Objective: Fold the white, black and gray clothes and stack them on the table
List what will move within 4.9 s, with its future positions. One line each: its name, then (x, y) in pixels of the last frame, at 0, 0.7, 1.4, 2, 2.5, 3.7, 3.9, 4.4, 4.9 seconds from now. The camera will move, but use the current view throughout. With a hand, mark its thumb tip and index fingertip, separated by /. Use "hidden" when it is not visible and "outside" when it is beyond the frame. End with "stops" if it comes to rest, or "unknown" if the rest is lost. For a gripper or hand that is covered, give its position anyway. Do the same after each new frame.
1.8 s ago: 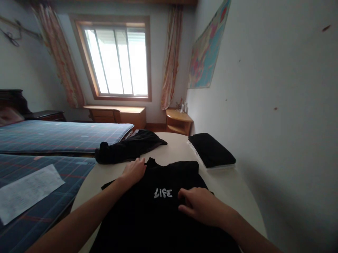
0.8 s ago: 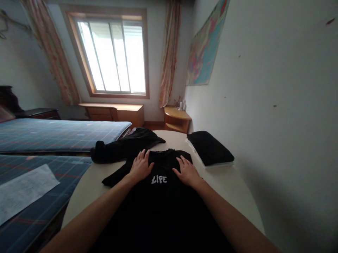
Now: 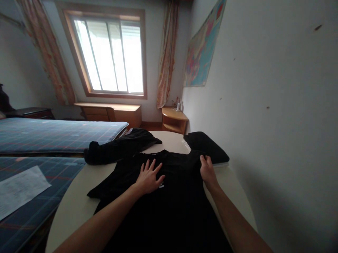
left hand: (164, 176)/(162, 163) (163, 177)/(167, 163) (177, 158)/(180, 154) (176, 155)/(179, 152) (167, 158)/(169, 153) (166, 162)/(167, 157) (172, 167)/(172, 161) (172, 163)/(171, 158) (173, 153)/(174, 154)
right hand: (202, 155)/(200, 154) (184, 169)/(181, 170) (193, 180)/(192, 178) (196, 175)/(195, 173) (178, 189)/(176, 174) (173, 181)/(169, 172) (189, 171)/(186, 170) (189, 177)/(191, 178) (187, 175)/(189, 176)

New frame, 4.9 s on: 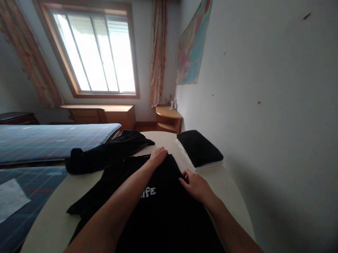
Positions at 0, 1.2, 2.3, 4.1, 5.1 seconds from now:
black printed T-shirt: (148, 211) (148, 214) (137, 216) (143, 212) (133, 217)
left hand: (166, 154)/(167, 155) (171, 162)/(174, 163) (152, 156)/(151, 150) (158, 153)/(157, 150) (127, 161)/(129, 159)
right hand: (181, 179)/(183, 178) (187, 189)/(189, 189) (151, 204)/(147, 199) (167, 196)/(166, 192) (150, 210)/(149, 189)

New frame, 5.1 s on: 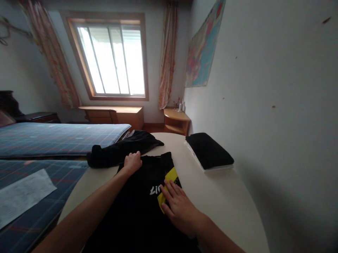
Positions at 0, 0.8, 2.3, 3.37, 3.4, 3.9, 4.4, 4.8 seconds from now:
black printed T-shirt: (145, 209) (152, 198) (161, 207) (156, 200) (156, 200) (157, 197) (158, 194) (159, 192)
left hand: (140, 159)/(141, 157) (148, 145)/(151, 145) (166, 179)/(164, 169) (137, 163)/(137, 159) (136, 162)/(136, 158) (140, 163)/(137, 168) (138, 168)/(134, 161) (142, 174)/(145, 169)
right hand: (162, 205)/(160, 186) (167, 185)/(168, 170) (168, 176)/(170, 167) (161, 167)/(164, 162) (160, 167)/(163, 161) (153, 161)/(155, 159) (147, 157)/(146, 156) (155, 152)/(154, 157)

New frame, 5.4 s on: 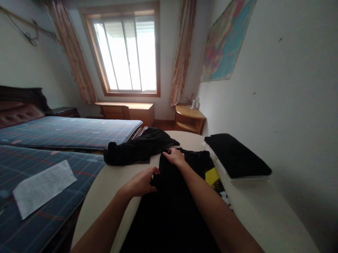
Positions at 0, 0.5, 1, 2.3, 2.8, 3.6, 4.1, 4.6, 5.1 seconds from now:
black printed T-shirt: (177, 202) (176, 200) (177, 200) (178, 210) (177, 207) (191, 209) (197, 209) (197, 208) (193, 204)
left hand: (153, 190)/(159, 176) (147, 179)/(153, 174) (148, 178)/(154, 174) (154, 173)/(153, 174) (158, 178)/(157, 175) (183, 181)/(182, 182) (193, 189)/(196, 187) (193, 198)/(194, 180) (192, 189)/(193, 174)
right hand: (163, 153)/(167, 155) (170, 149)/(167, 147) (170, 156)/(173, 150) (158, 183)/(159, 180) (161, 163)/(164, 160) (179, 156)/(179, 160) (189, 159)/(188, 151) (188, 166)/(187, 160) (188, 168)/(188, 160)

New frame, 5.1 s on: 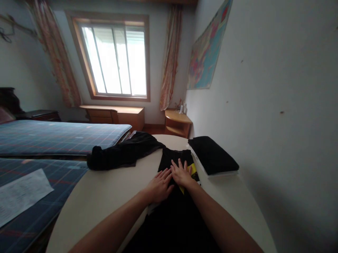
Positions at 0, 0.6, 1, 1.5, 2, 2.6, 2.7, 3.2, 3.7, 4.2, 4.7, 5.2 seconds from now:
black printed T-shirt: (175, 201) (171, 183) (169, 182) (171, 187) (173, 196) (174, 204) (175, 204) (174, 202) stops
left hand: (174, 187)/(175, 173) (171, 167)/(173, 158) (171, 162)/(172, 155) (162, 182)/(161, 180) (146, 206)/(145, 195) (159, 246)/(166, 221) (166, 237)/(170, 223) (179, 195)/(179, 186) (178, 201)/(180, 192) (185, 234)/(185, 214) outside outside
right hand: (172, 168)/(172, 161) (170, 153)/(171, 149) (170, 149)/(170, 147) (176, 169)/(176, 161) (197, 195)/(201, 198) (191, 237)/(182, 203) (187, 246)/(177, 214) (181, 228)/(177, 216) (196, 189)/(192, 186) (192, 183)/(191, 185) stops

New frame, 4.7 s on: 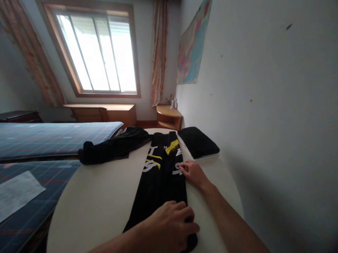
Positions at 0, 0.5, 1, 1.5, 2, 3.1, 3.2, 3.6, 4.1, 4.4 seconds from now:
black printed T-shirt: (163, 181) (163, 181) (163, 182) (162, 182) (162, 182) (163, 181) (163, 180) (163, 181) (165, 187) (166, 188)
left hand: (189, 241)/(194, 231) (192, 251)/(187, 243) (161, 193)/(162, 194) (149, 211)/(158, 210) (156, 209)/(161, 211) (147, 174)/(151, 166) (146, 174)/(151, 167) (156, 185)/(163, 179) (165, 209)/(173, 201) (169, 199)/(175, 199)
right hand: (180, 167)/(178, 167) (181, 167)/(180, 168) (173, 173)/(170, 172) (164, 179)/(161, 179) (164, 175)/(158, 173) outside/(129, 237) (132, 251)/(133, 245) (152, 204)/(148, 206) (170, 177)/(168, 179) (170, 162)/(170, 161)

